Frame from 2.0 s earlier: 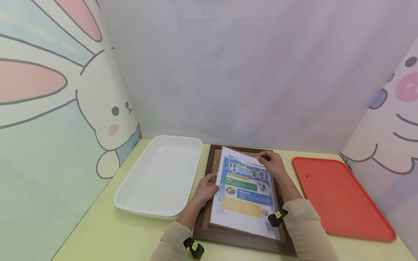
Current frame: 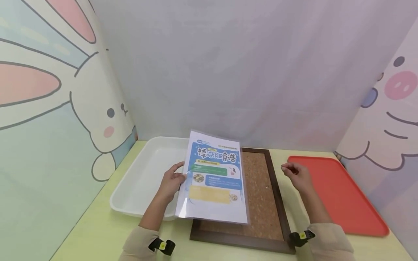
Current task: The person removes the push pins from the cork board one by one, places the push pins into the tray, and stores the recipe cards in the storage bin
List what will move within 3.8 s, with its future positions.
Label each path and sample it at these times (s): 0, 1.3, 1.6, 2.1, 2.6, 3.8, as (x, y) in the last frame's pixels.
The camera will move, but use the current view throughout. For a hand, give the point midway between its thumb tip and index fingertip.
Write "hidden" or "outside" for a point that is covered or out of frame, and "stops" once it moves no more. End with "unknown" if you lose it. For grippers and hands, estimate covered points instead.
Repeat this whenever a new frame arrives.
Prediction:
laminated recipe card: (214, 176) (184, 172) (175, 170) (161, 167) (151, 167) (156, 171)
small push pin: (282, 167) (305, 175) (311, 178) (318, 182) (322, 186) (323, 189)
left hand: (184, 170) (153, 169) (144, 168) (128, 167) (117, 168) (125, 164)
right hand: (285, 169) (310, 178) (315, 180) (322, 185) (325, 189) (326, 193)

